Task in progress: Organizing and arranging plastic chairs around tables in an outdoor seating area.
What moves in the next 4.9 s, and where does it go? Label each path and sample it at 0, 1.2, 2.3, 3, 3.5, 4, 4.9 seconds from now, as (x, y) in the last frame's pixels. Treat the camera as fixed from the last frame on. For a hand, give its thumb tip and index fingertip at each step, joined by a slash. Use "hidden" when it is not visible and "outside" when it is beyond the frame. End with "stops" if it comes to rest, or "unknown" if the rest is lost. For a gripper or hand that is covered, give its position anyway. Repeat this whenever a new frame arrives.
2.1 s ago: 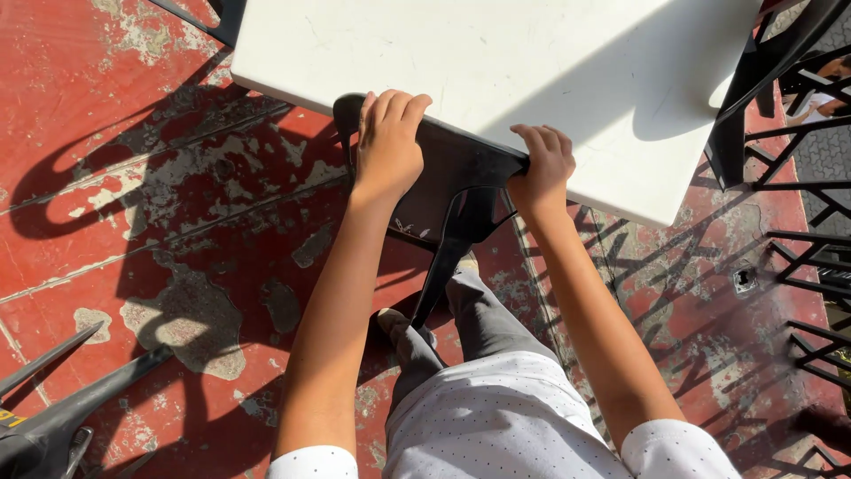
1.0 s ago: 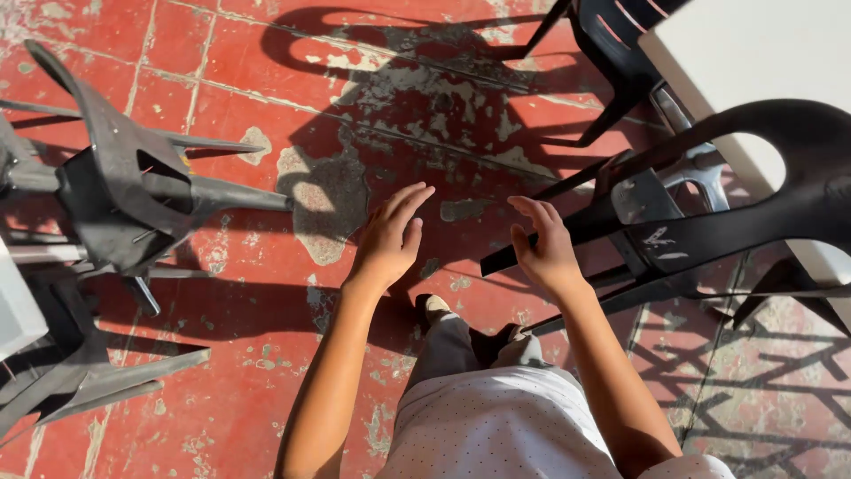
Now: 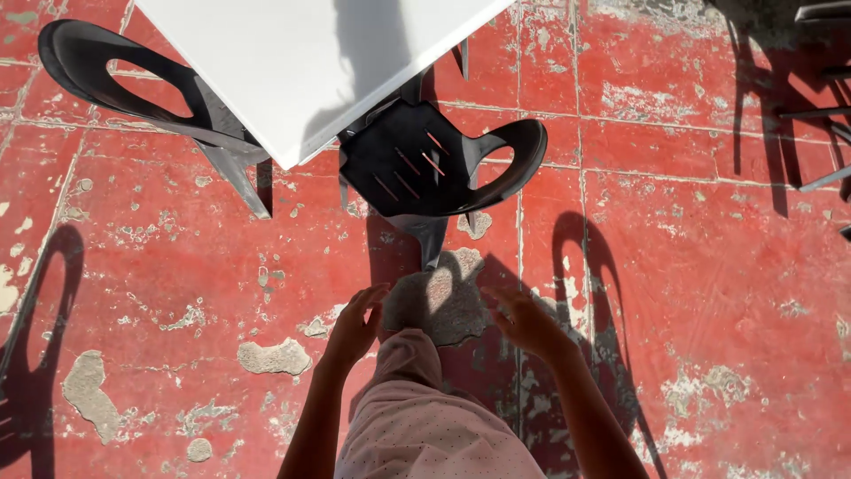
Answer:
black plastic chair: (432, 160) (422, 192) (456, 141) (436, 96) stops
left hand: (378, 307)/(385, 286) (455, 230)/(462, 215) (425, 108)/(407, 77) (472, 96)/(448, 70) (589, 34)/(567, 13) outside outside
right hand: (493, 313)/(485, 287) (542, 157)/(524, 145) (507, 38)/outside (530, 60)/(530, 20) outside outside outside

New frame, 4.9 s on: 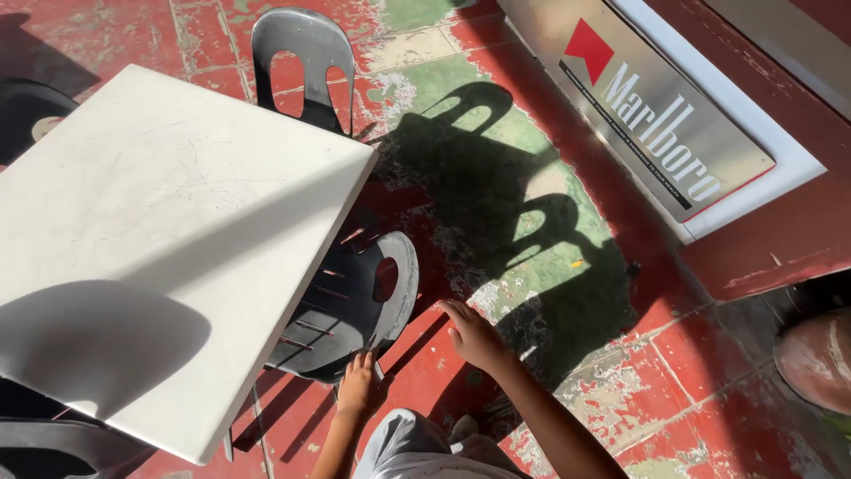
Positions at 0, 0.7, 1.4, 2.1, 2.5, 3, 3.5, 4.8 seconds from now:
black plastic chair: (346, 306) (352, 307) (411, 308) (366, 288) (349, 267) stops
black plastic chair: (306, 73) (306, 73) (306, 73) (306, 73) (306, 73) (306, 73) (306, 73) (287, 78)
left hand: (391, 377)/(372, 347) (385, 353)/(384, 325) (465, 357)/(458, 335) (310, 301)/(297, 277) (371, 283)/(338, 269) (479, 209)/(456, 200) (467, 158)/(448, 154) (328, 31)/(313, 39)
right hand: (451, 328)/(440, 300) (415, 254)/(399, 262) (476, 260)/(467, 270) (371, 212)/(338, 200) (418, 203)/(398, 189) (512, 164)/(494, 161) (501, 109)/(484, 110) (295, 3)/(287, 11)

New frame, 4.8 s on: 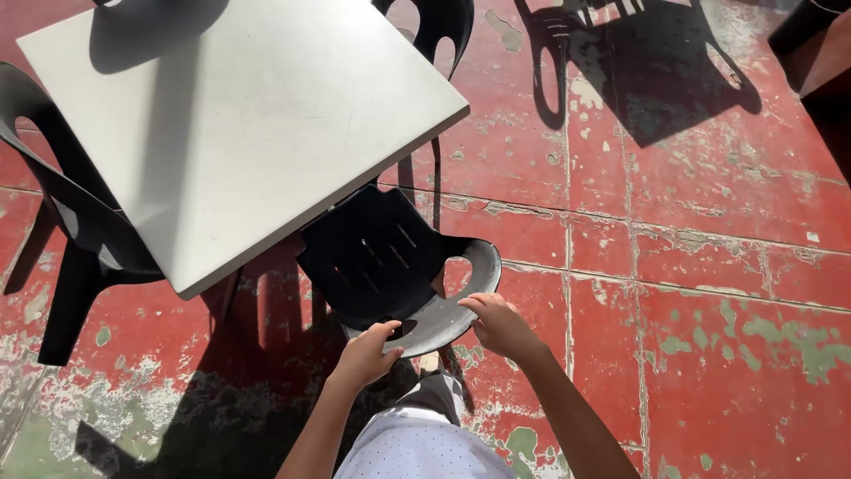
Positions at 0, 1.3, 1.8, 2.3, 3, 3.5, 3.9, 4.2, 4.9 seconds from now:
black plastic chair: (396, 273) (385, 275) (366, 225) stops
black plastic chair: (432, 29) (432, 29) (432, 29) (432, 29) (432, 29) (432, 29) (414, 16) (415, 19) outside
left hand: (401, 347)/(397, 319) (375, 321)/(388, 306) (330, 246)/(312, 218) (446, 208)/(431, 182) (525, 131)/(509, 119) (490, 41)/(475, 31) (469, 44)/(452, 43) (465, 43)/(446, 41) outside
right hand: (477, 324)/(461, 304) (469, 247)/(447, 258) (439, 197)/(414, 169) (519, 177)/(501, 151) (585, 89)/(563, 70) outside outside outside outside

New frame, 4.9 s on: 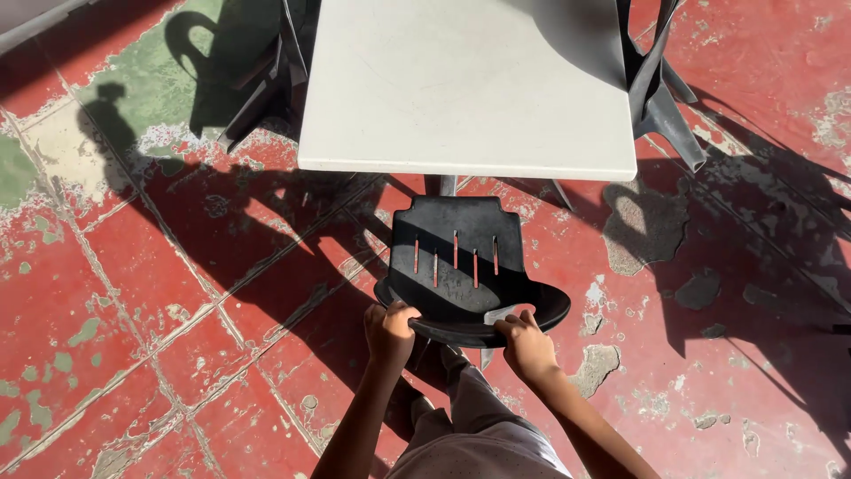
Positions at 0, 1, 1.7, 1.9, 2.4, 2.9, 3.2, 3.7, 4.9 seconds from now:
black plastic chair: (463, 273) (472, 195) outside stops
left hand: (408, 317)/(414, 315) (422, 196)/(411, 152) (245, 397)/(210, 383) outside outside outside outside outside outside
right hand: (513, 337)/(497, 328) (510, 193)/(505, 143) (346, 282)/(325, 260) (315, 303)/(297, 286) (136, 439)/(116, 440) (30, 431)/(13, 448) outside outside outside

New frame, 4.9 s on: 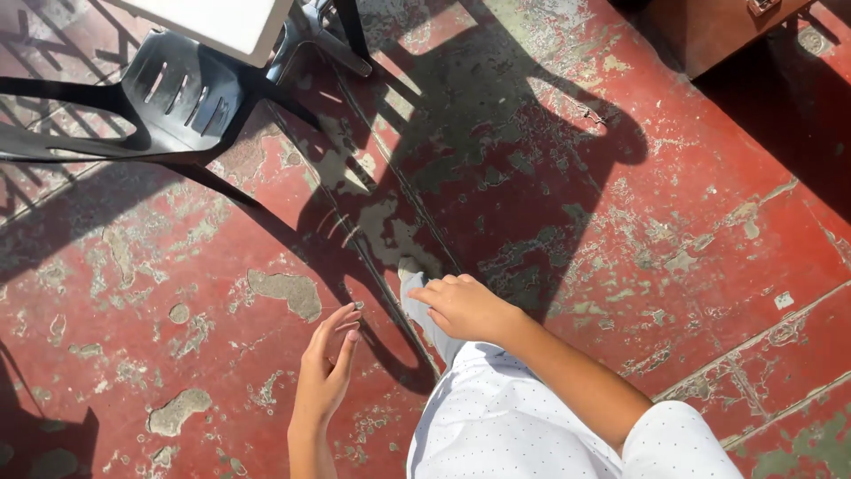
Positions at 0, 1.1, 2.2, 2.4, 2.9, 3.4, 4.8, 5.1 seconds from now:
black plastic chair: (166, 109) (166, 109) (148, 125) (121, 118) (122, 62) (78, 30) stops
left hand: (356, 333)/(353, 306) (31, 176)/(61, 167) outside outside outside outside outside outside
right hand: (432, 311)/(412, 294) (40, 223)/(55, 198) (38, 164)/(38, 149) (5, 149)/(3, 135) (69, 32)/outside outside outside outside

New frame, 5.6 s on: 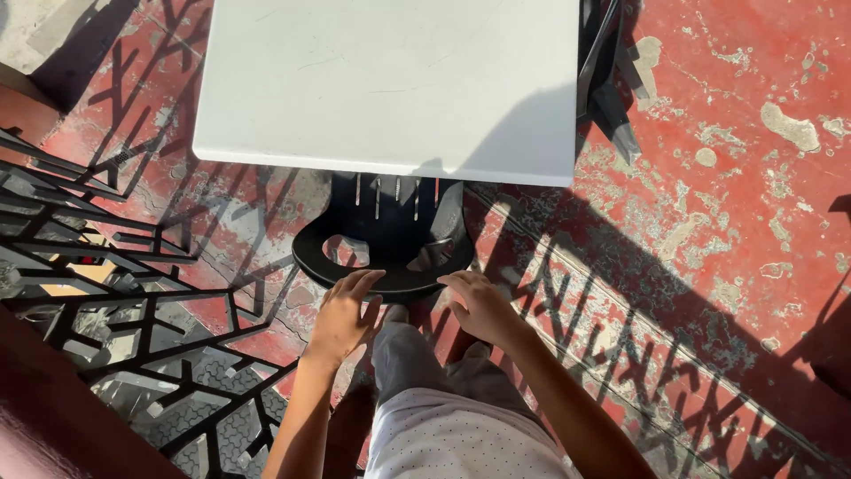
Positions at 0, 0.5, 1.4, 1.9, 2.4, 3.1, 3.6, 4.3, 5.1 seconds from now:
black plastic chair: (388, 237) (394, 243) (378, 216) (392, 209) (392, 209) hidden hidden hidden hidden
left hand: (375, 296)/(378, 267) (339, 284)/(350, 274) (335, 172)/(326, 127) (372, 221)/(363, 179) (606, 317)/(615, 283) (760, 140)/(771, 117) outside outside outside
right hand: (452, 304)/(441, 277) (437, 299)/(418, 284) (438, 188)/(441, 145) (456, 260)/(466, 227) (677, 375)/(692, 351) outside outside outside outside

